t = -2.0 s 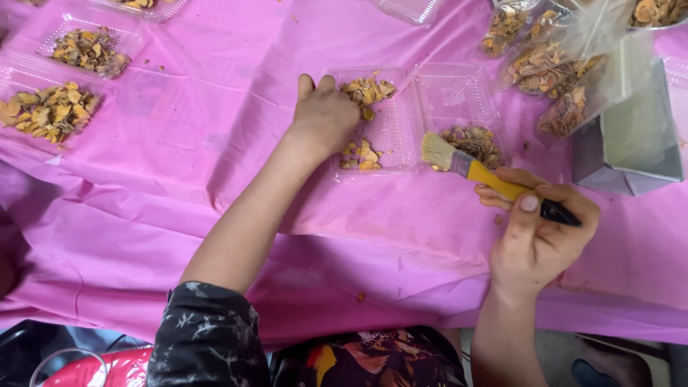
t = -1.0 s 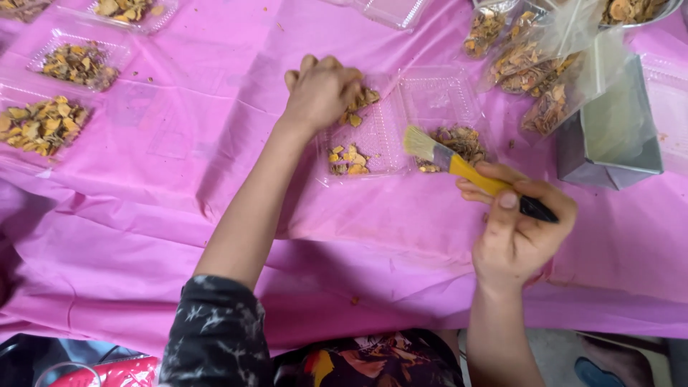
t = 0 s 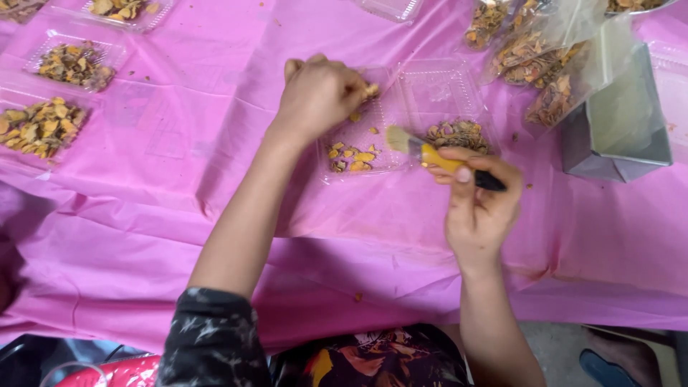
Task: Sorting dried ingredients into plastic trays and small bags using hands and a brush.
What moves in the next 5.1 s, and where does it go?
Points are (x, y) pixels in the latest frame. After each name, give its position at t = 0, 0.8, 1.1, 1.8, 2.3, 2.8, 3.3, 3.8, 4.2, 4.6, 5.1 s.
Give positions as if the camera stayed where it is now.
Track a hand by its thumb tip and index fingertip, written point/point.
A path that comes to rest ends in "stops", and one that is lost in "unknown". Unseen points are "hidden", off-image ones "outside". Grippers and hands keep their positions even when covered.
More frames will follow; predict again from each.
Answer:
yellow brush with black tip: (442, 161) (426, 163) (432, 155) (471, 160) (442, 158) (458, 168) (430, 163) (456, 169) (458, 169) (433, 162) (462, 169)
dried yellow slice: hidden (375, 123) (381, 90) (386, 114) hidden hidden hidden hidden hidden hidden hidden
dried yellow slice: hidden hidden hidden hidden hidden hidden hidden hidden (365, 154) (375, 121) hidden
left hand: (372, 90)/(349, 112) (370, 129)/(372, 131) (373, 96)/(380, 89) (381, 113)/(380, 125) (360, 74)/(364, 84) (322, 143)/(326, 141) (358, 127)/(355, 128) (350, 107)/(352, 104) (357, 155)/(358, 149) (368, 128)/(366, 124) (337, 140)/(320, 142)
right hand: (464, 173)/(476, 164) (449, 179)/(459, 171) (454, 168)/(467, 159) (503, 192)/(524, 183) (466, 175)/(481, 166) (489, 189)/(506, 181) (452, 178)/(461, 172) (485, 183)/(494, 176) (489, 186)/(500, 179) (456, 191)/(465, 183) (488, 187)/(508, 179)

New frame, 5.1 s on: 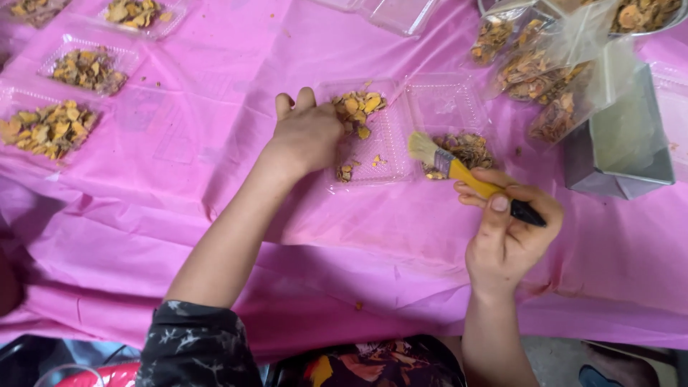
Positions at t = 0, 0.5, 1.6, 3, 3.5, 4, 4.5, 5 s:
yellow brush with black tip: (472, 181) (469, 184) (472, 184) (470, 185) (438, 176) (458, 184) (453, 190) (462, 190)
left hand: (345, 147)/(327, 149) (333, 151)/(345, 156) (366, 160)/(368, 151) (343, 162)/(341, 164) (359, 145)/(357, 141) (343, 97)/(355, 98) (336, 175)/(337, 159) (337, 152)/(335, 156)
right hand: (498, 200)/(518, 192) (498, 200)/(518, 195) (503, 196)/(512, 192) (498, 202)/(516, 198) (465, 189)/(476, 183) (482, 201)/(497, 193) (478, 203)/(492, 196) (489, 203)/(504, 198)

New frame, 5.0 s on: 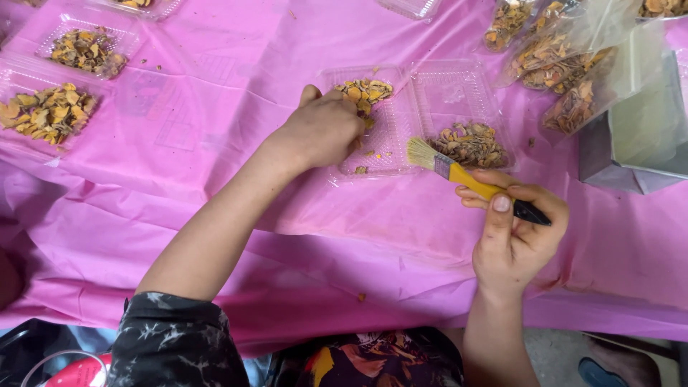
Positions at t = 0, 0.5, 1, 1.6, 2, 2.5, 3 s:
yellow brush with black tip: (474, 184) (476, 186) (472, 187) (465, 187) (443, 186) (484, 194) (507, 227)
small dried fragment: hidden hidden hidden hidden (383, 125) (385, 92) hidden
left hand: (343, 141)/(341, 145) (359, 146)/(357, 148) (350, 171)/(368, 166) (369, 191)/(381, 187) (386, 132)/(396, 119) (378, 92)/(391, 87) (342, 74)/(357, 61)
right hand: (503, 198)/(519, 193) (505, 199)/(522, 194) (501, 200)/(515, 195) (492, 191)/(502, 189) (461, 195)/(471, 191) (510, 217)/(525, 204) (540, 257)/(562, 255)

